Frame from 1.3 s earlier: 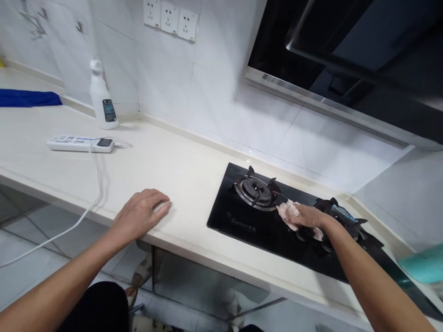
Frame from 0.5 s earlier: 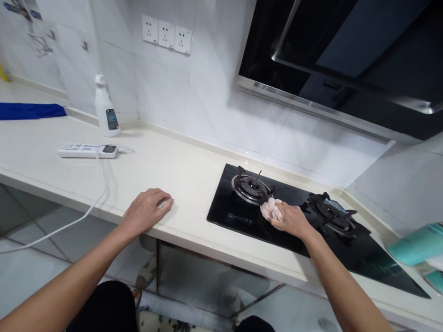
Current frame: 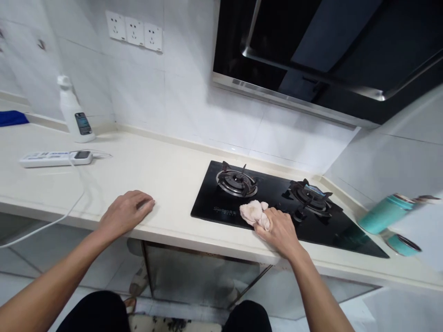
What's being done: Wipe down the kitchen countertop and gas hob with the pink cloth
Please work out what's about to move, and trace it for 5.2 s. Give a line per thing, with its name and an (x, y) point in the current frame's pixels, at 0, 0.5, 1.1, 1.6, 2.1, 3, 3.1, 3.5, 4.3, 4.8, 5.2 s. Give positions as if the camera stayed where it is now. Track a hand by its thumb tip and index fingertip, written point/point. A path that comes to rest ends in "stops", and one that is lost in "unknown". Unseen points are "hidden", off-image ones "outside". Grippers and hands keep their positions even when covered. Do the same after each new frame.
pink cloth: (255, 214) (325, 226) (297, 211) (312, 222) (329, 234) (198, 226) (208, 224) (349, 245) (319, 247) (219, 251) (364, 313)
right hand: (259, 223)/(264, 222) (318, 223)/(328, 223) (291, 212)/(287, 209) unknown

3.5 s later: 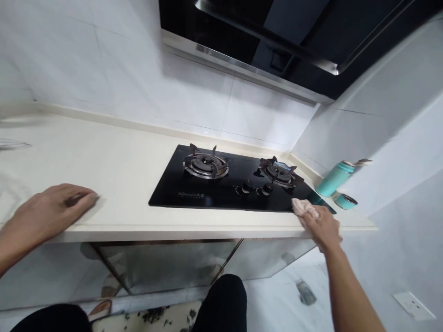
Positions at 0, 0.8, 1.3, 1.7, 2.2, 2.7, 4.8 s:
pink cloth: (306, 210) (281, 216) (180, 239) (314, 262) (347, 241) (326, 237) hidden
right hand: (304, 212)/(306, 209) (276, 218)/(280, 213) (178, 257)/(177, 239) (326, 256)/(311, 238) (368, 239)/(351, 219) (339, 223)/(329, 225) unknown

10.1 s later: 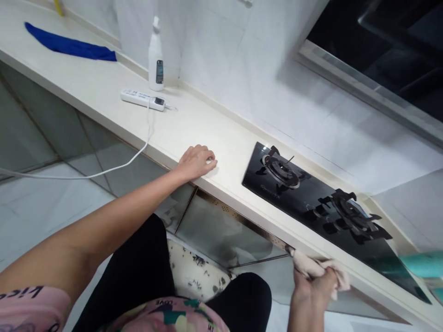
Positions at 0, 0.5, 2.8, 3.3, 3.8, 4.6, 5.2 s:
pink cloth: (318, 270) (206, 213) (257, 238) (190, 196) (124, 155) (227, 213) (258, 259)
left hand: (214, 161)/(213, 163) (211, 168)/(213, 173) (251, 217)/(254, 224) unknown
right hand: (322, 258)/(322, 253) (220, 208)/(214, 204) unknown

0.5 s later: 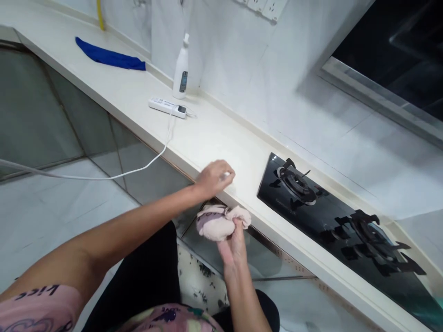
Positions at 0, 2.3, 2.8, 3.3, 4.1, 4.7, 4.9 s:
pink cloth: (220, 222) (273, 255) (206, 203) (149, 158) (242, 225) (274, 279) (254, 250)
left hand: (230, 178)/(231, 182) (267, 232)/(270, 240) unknown

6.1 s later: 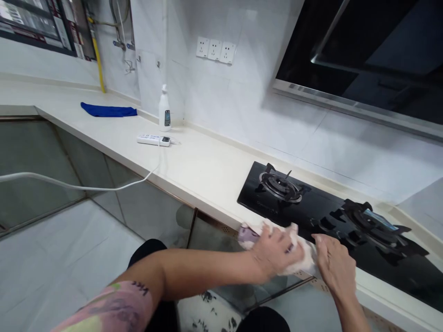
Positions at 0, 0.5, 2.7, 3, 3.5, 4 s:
pink cloth: (280, 248) (262, 240) (339, 306) (313, 236) (270, 212) (205, 199)
left hand: (295, 258)/(305, 252) (266, 249)/(277, 248) (350, 329)/(347, 282) (262, 204)/(266, 193) (215, 185)/(212, 180) (205, 168)/(207, 170)
right hand: (321, 240)/(313, 239) (322, 240)/(312, 239) (334, 293)/(339, 284) (341, 235)/(347, 229) (268, 215)/(274, 200) (207, 208)/(208, 196)

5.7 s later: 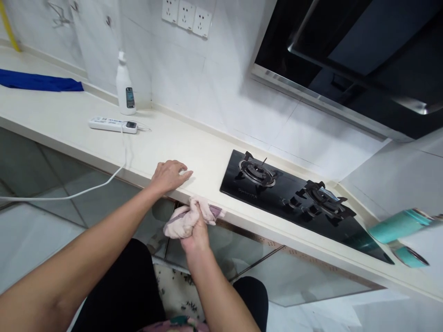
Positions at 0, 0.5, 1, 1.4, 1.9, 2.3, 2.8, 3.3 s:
pink cloth: hidden hidden (352, 238) (262, 206) (194, 194) (256, 205) (223, 174) (191, 187)
left hand: (191, 173)/(186, 172) (190, 172)/(185, 172) (189, 173)/(185, 171) (192, 173)/(188, 172) (187, 165)/(186, 168) (192, 168)/(189, 171) (191, 166)/(189, 162) (191, 182)/(193, 175)

